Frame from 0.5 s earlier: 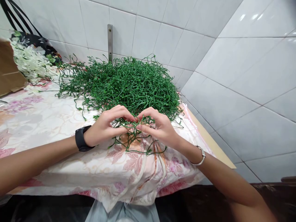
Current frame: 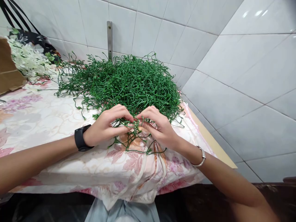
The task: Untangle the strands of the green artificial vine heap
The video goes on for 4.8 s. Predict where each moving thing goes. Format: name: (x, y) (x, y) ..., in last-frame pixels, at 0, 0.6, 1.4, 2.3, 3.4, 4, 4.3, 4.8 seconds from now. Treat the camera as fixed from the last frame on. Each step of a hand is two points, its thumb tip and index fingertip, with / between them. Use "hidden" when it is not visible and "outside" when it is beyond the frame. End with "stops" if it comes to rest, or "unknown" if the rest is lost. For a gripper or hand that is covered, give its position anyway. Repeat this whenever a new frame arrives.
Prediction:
green artificial vine strands: (134, 134) (134, 135) (132, 137) (131, 139) (127, 137) (130, 134) (130, 132) (127, 138)
left hand: (132, 126)/(133, 124) (132, 129)/(135, 129) (129, 132)/(134, 133) (130, 134)/(139, 134) (127, 131)/(126, 134) (130, 134)/(132, 123) (135, 135)/(136, 115) (132, 131)/(133, 128)
right hand: (141, 123)/(137, 120) (145, 123)/(140, 130) (146, 127)/(139, 133) (141, 138)/(136, 134) (140, 140)/(147, 138) (150, 127)/(148, 127) (141, 129)/(138, 125) (139, 130)/(135, 127)

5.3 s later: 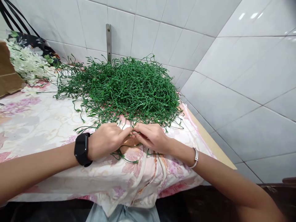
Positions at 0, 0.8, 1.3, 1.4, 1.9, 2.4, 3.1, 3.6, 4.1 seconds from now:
green artificial vine strands: (124, 142) (123, 143) (122, 143) (122, 143) (122, 145) (123, 144) (123, 144) (120, 143) (113, 142)
left hand: (131, 136)/(131, 131) (142, 151)/(155, 137) (133, 132)/(136, 122) (132, 132)/(133, 125) (130, 137)/(128, 138) (130, 137)/(128, 139) (134, 134)/(129, 137) (128, 128)/(127, 129) (121, 111)/(119, 113)

